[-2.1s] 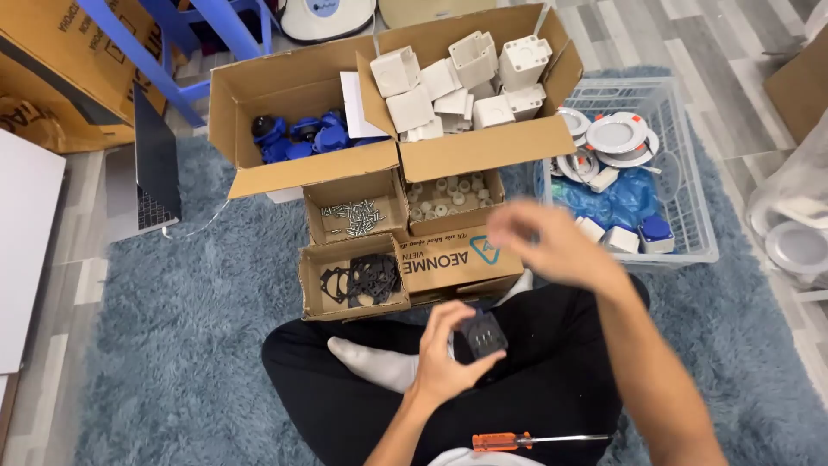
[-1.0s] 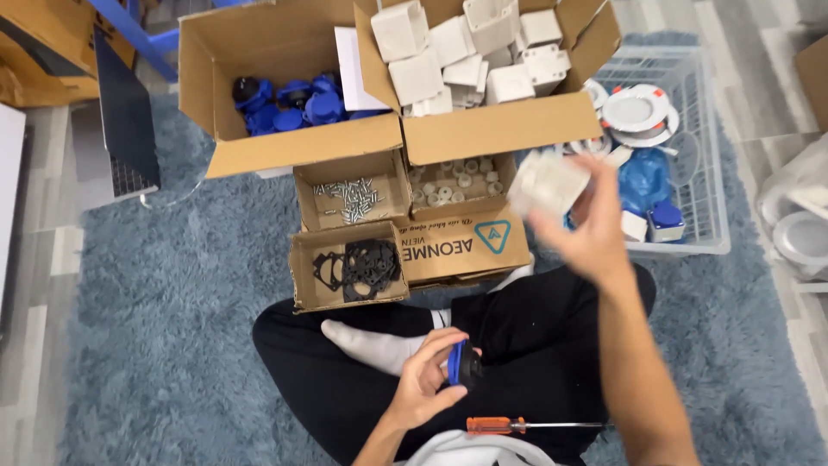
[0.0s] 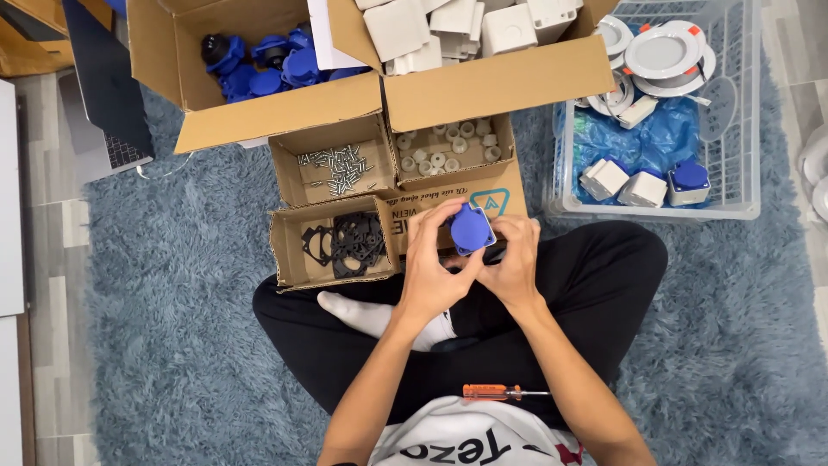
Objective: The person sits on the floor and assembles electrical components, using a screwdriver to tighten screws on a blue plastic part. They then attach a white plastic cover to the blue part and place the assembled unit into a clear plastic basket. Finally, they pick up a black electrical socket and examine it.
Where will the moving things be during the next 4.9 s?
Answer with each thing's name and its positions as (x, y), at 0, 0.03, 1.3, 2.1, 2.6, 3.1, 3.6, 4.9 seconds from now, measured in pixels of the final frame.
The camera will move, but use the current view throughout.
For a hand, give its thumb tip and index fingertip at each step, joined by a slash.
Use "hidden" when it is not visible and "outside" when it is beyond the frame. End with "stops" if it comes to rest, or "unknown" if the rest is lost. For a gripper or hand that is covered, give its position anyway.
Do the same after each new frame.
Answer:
blue socket with black back: (471, 229) (471, 229) (477, 231) (469, 236) (486, 260) (461, 265) (458, 279) (466, 246)
white plastic housing: (486, 233) (486, 233) (488, 238) (468, 233) (473, 240) (455, 245) (462, 273) (453, 273)
left hand: (483, 249)/(460, 205) (483, 249)/(461, 206) (500, 242)/(480, 207) (491, 254)/(481, 213) (503, 305)/(458, 214) (464, 269)/(442, 222) (447, 275)/(454, 251) (473, 272)/(446, 220)
right hand: (479, 240)/(490, 226) (477, 240)/(490, 228) (466, 238)/(490, 230) (489, 261)/(495, 224) (482, 272)/(499, 212) (506, 221)/(486, 176) (401, 154)/(421, 165) (519, 231)/(528, 216)

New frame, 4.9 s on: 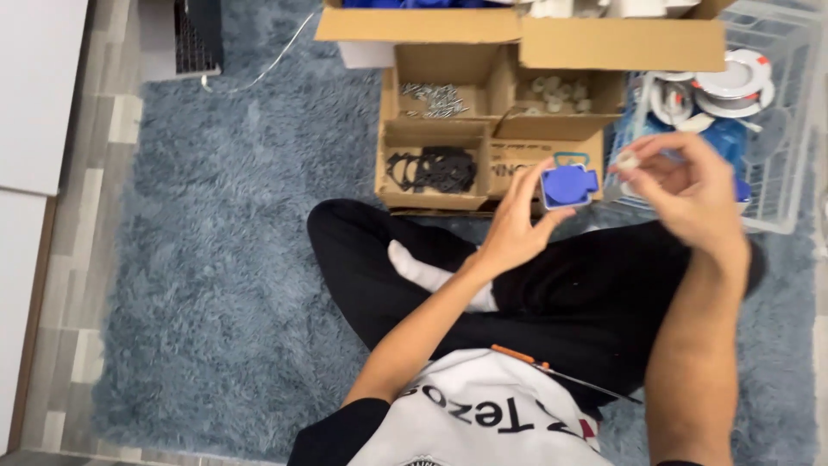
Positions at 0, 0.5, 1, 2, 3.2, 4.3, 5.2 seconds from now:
blue socket with black back: (567, 185) (554, 172) (556, 185) (570, 215) (569, 230) (556, 173) (556, 173)
white plastic housing: (567, 197) (548, 185) (556, 190) (567, 204) (563, 212) (548, 183) (548, 183)
small white plastic plug: (626, 162) (595, 187) (599, 192) (589, 214) hidden hidden hidden
orange-handled screwdriver: (546, 368) (546, 368) (546, 368) (546, 368) (546, 368) (569, 334) (529, 85)
left hand: (569, 209)/(550, 160) (560, 189)/(544, 144) (568, 202)/(568, 163) (564, 215)/(586, 197) (569, 215)/(598, 211) (557, 263)/(555, 228) (487, 279)/(481, 264)
right hand: (627, 174)/(642, 159) (597, 198)/(600, 181) (599, 203)/(604, 185) (589, 217)/(587, 207) (600, 210)/(578, 236) (564, 343)/(567, 342) (542, 96)/(567, 82)

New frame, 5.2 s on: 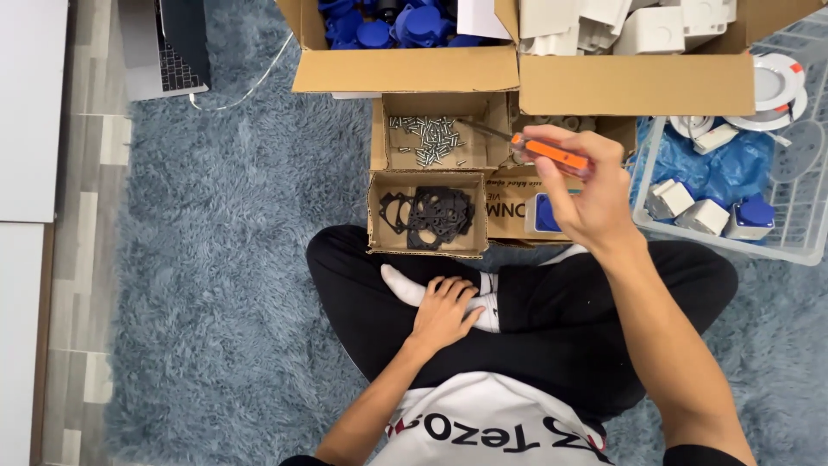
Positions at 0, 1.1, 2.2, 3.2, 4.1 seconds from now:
orange-handled screwdriver: (520, 141) (577, 168) (687, 272) (699, 278) (721, 213)
small metal screw: hidden (468, 127) (489, 246) (512, 280) (618, 235)
left hand: (483, 308)/(477, 292) (486, 312)/(488, 299) (481, 247)/(480, 242) (513, 284)/(514, 283) (553, 238)/(558, 206)
right hand: (534, 156)/(561, 144) (610, 191)/(641, 181) (774, 281)/(796, 264) (781, 282)/(818, 244) (734, 198)/(796, 150)

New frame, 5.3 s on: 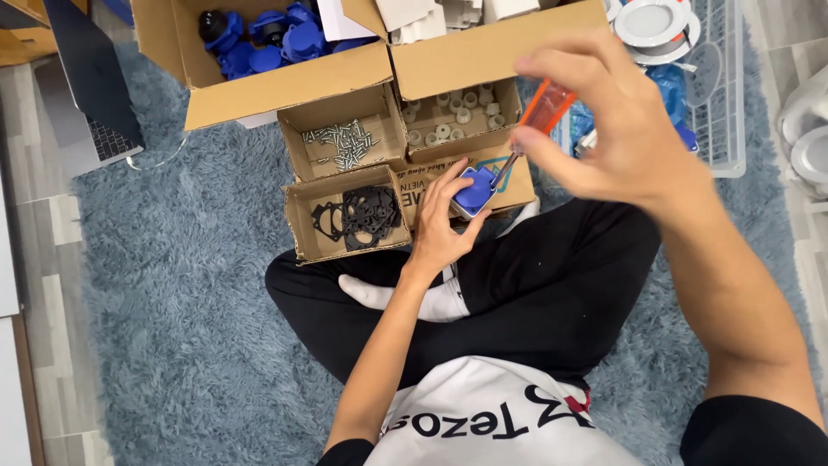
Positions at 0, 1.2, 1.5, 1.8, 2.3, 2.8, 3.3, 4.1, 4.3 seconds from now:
right hand: (515, 124)/(524, 68) (526, 149)/(515, 73) (484, 129)/(517, 76) (547, 143)/(516, 80) (480, 137)/(515, 76) (538, 144)/(517, 70) (485, 154)/(514, 80) (474, 142)/(525, 83) (522, 139)/(507, 83)

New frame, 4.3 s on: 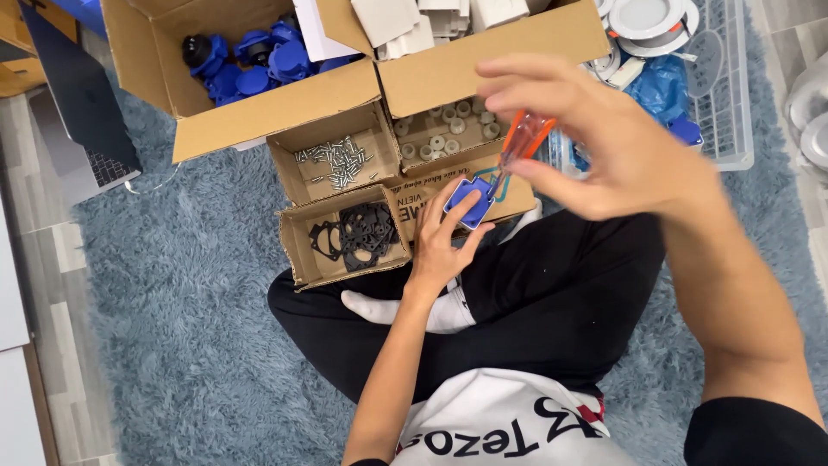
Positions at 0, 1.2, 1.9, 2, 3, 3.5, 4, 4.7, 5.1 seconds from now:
orange-handled screwdriver: (512, 158) (511, 160) (387, 136) (379, 136) (554, 202) (553, 272) (563, 273) (562, 273) (601, 257)
small metal screw: hidden hidden hidden hidden (395, 190) (401, 289) (407, 297) (415, 303) (461, 303)
left hand: (490, 223)/(476, 192) (491, 220)/(472, 191) (491, 215)/(469, 187) (486, 216)/(469, 193) (514, 336)/(491, 297) (420, 297)/(399, 278) (401, 305)/(395, 304) (412, 311)/(412, 310) (447, 310)/(456, 317)
right hand: (512, 162)/(492, 108) (521, 161)/(538, 87) (416, 143)/(435, 125) (393, 150)/(417, 131) (610, 212)/(652, 203) (605, 280)/(644, 260) (619, 275)/(649, 254) (618, 274)/(648, 253) (664, 250)/(693, 210)

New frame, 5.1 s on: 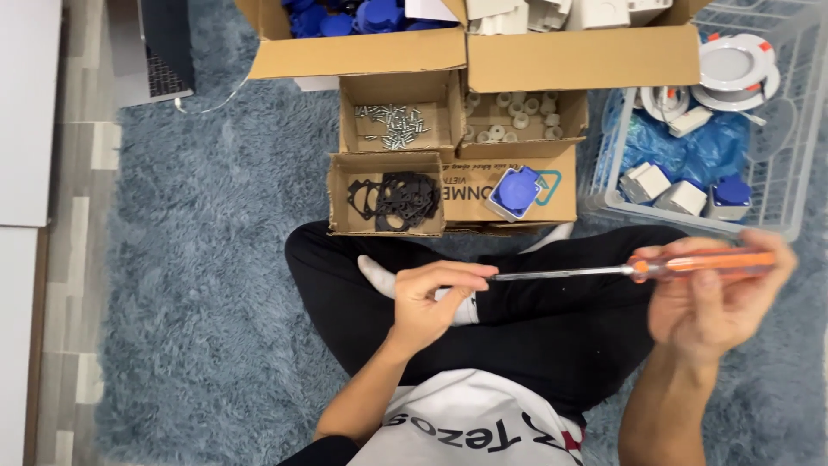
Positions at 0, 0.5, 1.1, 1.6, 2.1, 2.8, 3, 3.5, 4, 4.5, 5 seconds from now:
orange-handled screwdriver: (637, 269) (700, 223) (653, 162) (620, 153) (616, 153) (616, 147) (614, 147) (615, 156) (614, 147) (621, 152) (605, 156)
small metal screw: (489, 277) (550, 257) (571, 203) (566, 201) hidden hidden hidden hidden hidden hidden hidden
left hand: (477, 277)/(483, 286) (517, 226)/(532, 186) (533, 211)/(522, 175) (523, 212)/(523, 175) stops
right hand: (705, 274)/(743, 244) (777, 202)/outside (681, 145)/(757, 77) (632, 151)/(670, 75) (581, 146)/(651, 72) (602, 154)/(643, 66) (580, 140)/(646, 71) (647, 159)/(637, 83) (581, 135)/(636, 77) (655, 156)/(644, 74) (565, 155)/(617, 100)

